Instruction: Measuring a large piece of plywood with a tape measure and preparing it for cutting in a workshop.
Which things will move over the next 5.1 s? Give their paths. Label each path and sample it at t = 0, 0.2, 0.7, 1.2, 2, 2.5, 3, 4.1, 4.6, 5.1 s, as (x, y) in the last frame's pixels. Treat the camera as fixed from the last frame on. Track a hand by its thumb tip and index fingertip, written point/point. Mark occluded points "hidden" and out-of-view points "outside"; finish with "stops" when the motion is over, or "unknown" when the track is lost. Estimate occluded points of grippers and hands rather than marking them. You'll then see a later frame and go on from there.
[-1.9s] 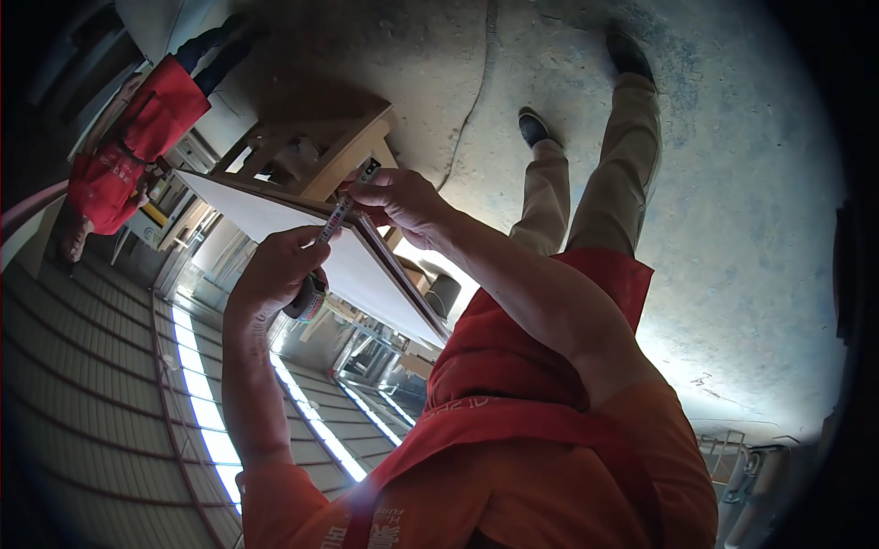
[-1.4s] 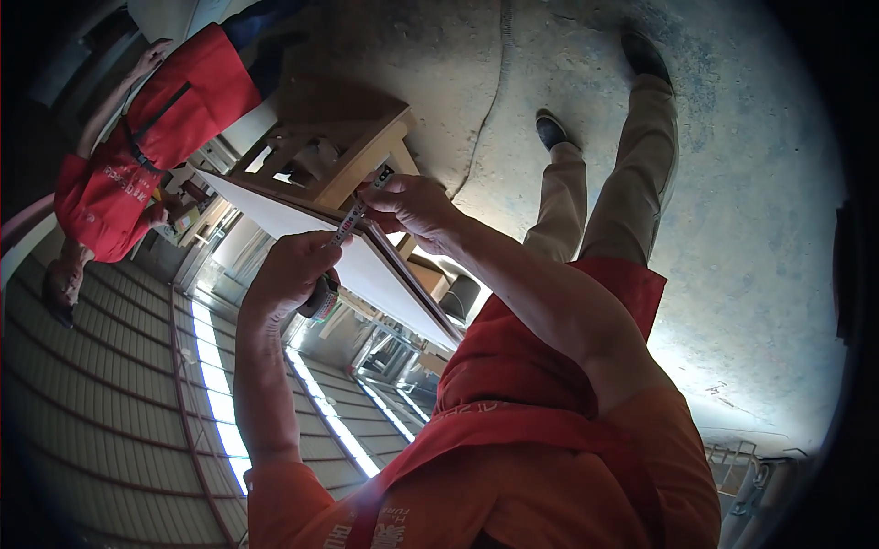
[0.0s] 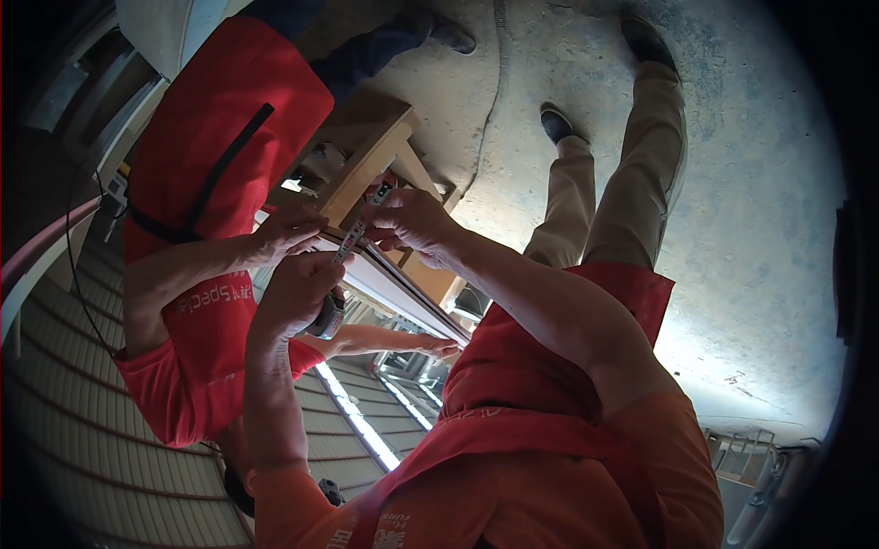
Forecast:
green and black tape measure: (327, 314) (327, 318) (331, 324) (334, 330) (335, 339) (333, 344) stops
left hand: (346, 263)/(343, 286) (347, 265)/(350, 275) (345, 274)/(353, 273) (348, 279)/(355, 278) (346, 291)/(355, 287) (345, 296)/(354, 289) stops
right hand: (363, 211)/(371, 221) (363, 213)/(370, 223) (362, 217)/(369, 227) (364, 223)/(373, 232) (362, 233)/(373, 243) (361, 236)/(372, 246) (360, 235)/(372, 246) (360, 239)/(372, 252) stops

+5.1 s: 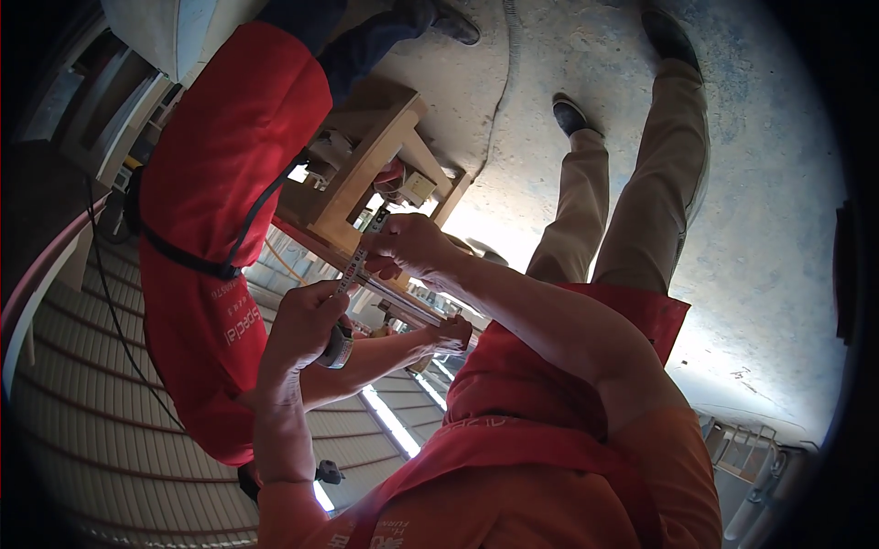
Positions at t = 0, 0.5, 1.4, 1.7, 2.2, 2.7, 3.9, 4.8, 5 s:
green and black tape measure: (336, 347) (335, 348) (462, 413) (501, 458) (572, 477) (554, 447) (503, 385) (451, 342) (489, 351)
left hand: (345, 297)/(354, 290) (344, 297)/(355, 289) (453, 379)/(473, 367) (510, 433)/(527, 425) (569, 457)/(581, 459) (541, 436)/(547, 436) (494, 384)/(494, 377) (517, 367)/(521, 364) (518, 373)/(521, 372)
right hand: (363, 237)/(374, 251) (362, 237)/(372, 252) (569, 228)/(545, 242) (497, 415)/(500, 414) (535, 454)/(540, 453) (522, 420)/(525, 420) (503, 382)/(510, 382) (436, 341)/(443, 341) (477, 345)/(482, 349)

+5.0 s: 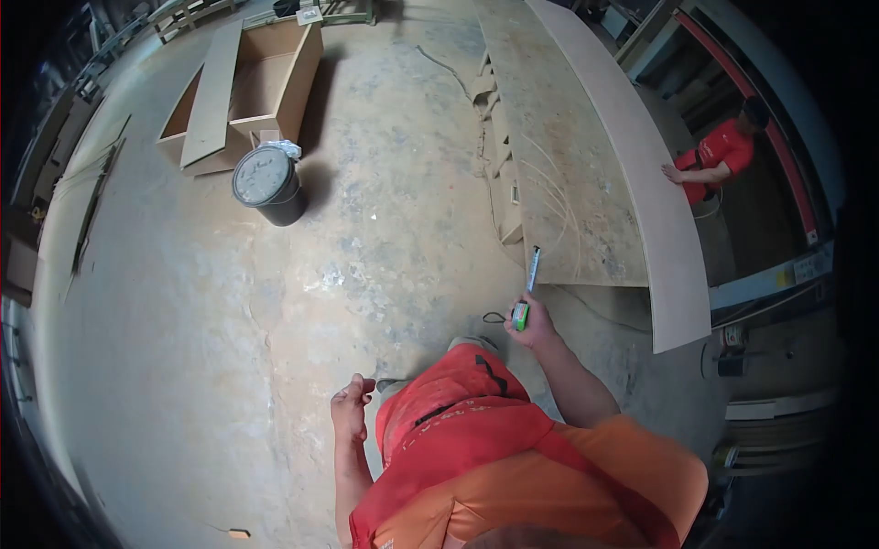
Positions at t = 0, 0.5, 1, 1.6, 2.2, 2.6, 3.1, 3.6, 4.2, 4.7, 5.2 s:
green and black tape measure: (521, 316) (278, 384) (133, 415) (92, 448) (91, 474) (78, 452) (40, 416) hidden hidden hidden hidden
left hand: (353, 379)/(366, 386) (249, 414)/(256, 404) (127, 463)/(137, 452) (93, 436)/(98, 437) (87, 467)/(92, 468) (75, 445)/(78, 445) (39, 409)/(43, 414) unknown
right hand: (525, 289)/(518, 300) (255, 363)/(257, 377) (116, 409)/(127, 419) (69, 394)/(72, 399) (51, 399)/(54, 405) (50, 409)/(52, 413) (29, 382)/(30, 383) unknown

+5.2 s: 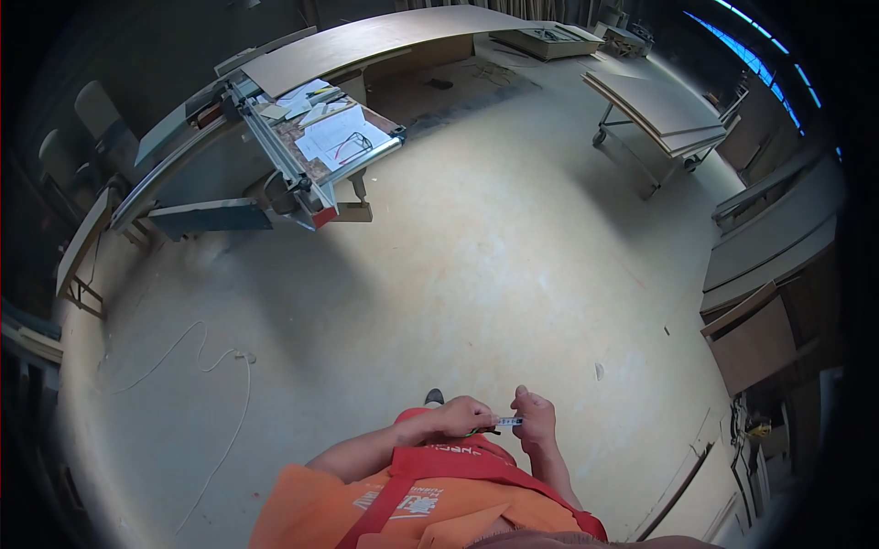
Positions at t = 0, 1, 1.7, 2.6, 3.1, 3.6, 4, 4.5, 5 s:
green and black tape measure: (474, 427) (471, 179) (399, 113) (355, 123) hidden hidden hidden hidden hidden
left hand: (495, 420)/(485, 428) (465, 162)/(473, 172) (407, 110)/(391, 112) (349, 116)/(348, 123) (302, 98)/(302, 102) (274, 99)/(275, 104) (247, 103)/(239, 110) (238, 113)/(232, 122) (238, 115)/(235, 121)
right hand: (519, 389)/(514, 410) (521, 128)/(522, 135) (495, 95)/(494, 94) (397, 69)/(399, 69) (345, 70)/(349, 71) (280, 80)/(283, 81) (239, 103)/(239, 108) (240, 118)/(235, 126) (239, 118)/(236, 127)

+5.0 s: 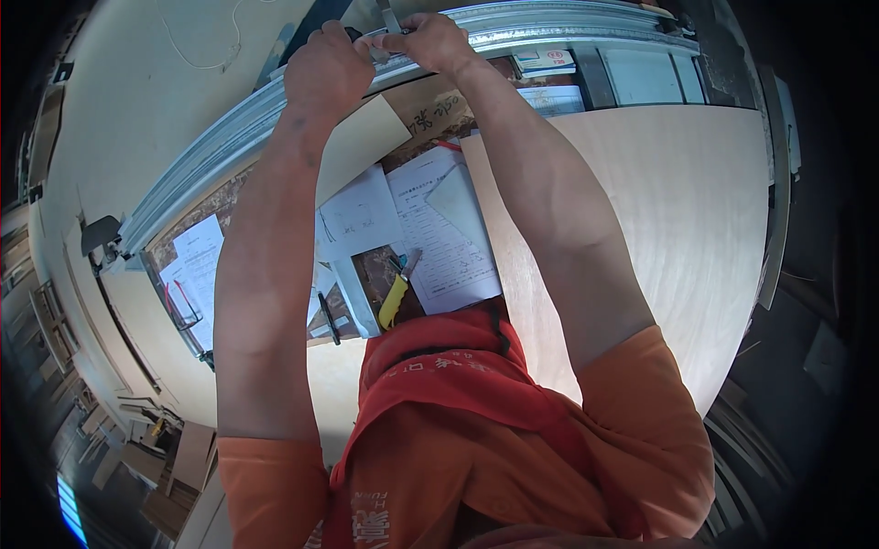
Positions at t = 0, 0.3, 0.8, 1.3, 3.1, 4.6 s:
metal flip stop with black knob: (374, 44) (377, 41) (362, 49) (362, 47) (364, 47) (382, 20)
left hand: (365, 42)/(334, 42) (365, 36)/(334, 46) (322, 73)/(311, 67) (328, 108)/(324, 82) unknown

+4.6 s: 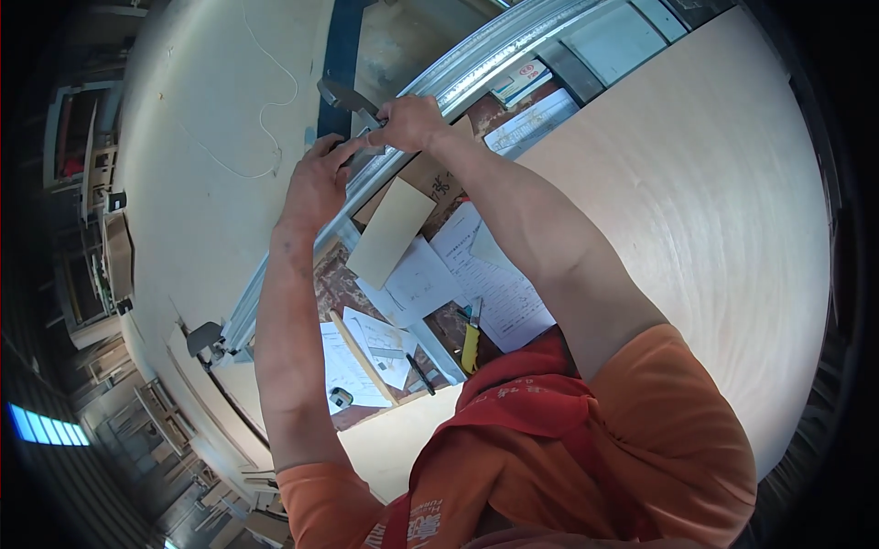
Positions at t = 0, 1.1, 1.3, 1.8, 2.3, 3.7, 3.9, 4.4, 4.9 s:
large plywood sheet: (694, 213) (694, 213) (694, 213) (694, 213) (694, 213) (730, 326) (732, 329) (714, 293) (722, 284)
metal flip stop with black knob: (354, 135) (357, 136) (358, 135) (369, 153) (376, 133) (372, 153) stops
left hand: (364, 157)/(354, 137) (352, 154)/(337, 142) (351, 154)/(339, 140) (347, 152)/(333, 135) (347, 128)/(333, 123) (609, 343)/(608, 339) (611, 346)/(609, 345) (458, 351)/(479, 328) (423, 348)/(429, 331)
right hand: (367, 144)/(387, 124) (367, 147)/(381, 132) (374, 144)/(376, 129) (425, 130)/(410, 129) (665, 367)/(649, 371) (640, 457)/(643, 457) (650, 463)/(655, 459) (641, 460)/(642, 460) (652, 434)/(655, 435)

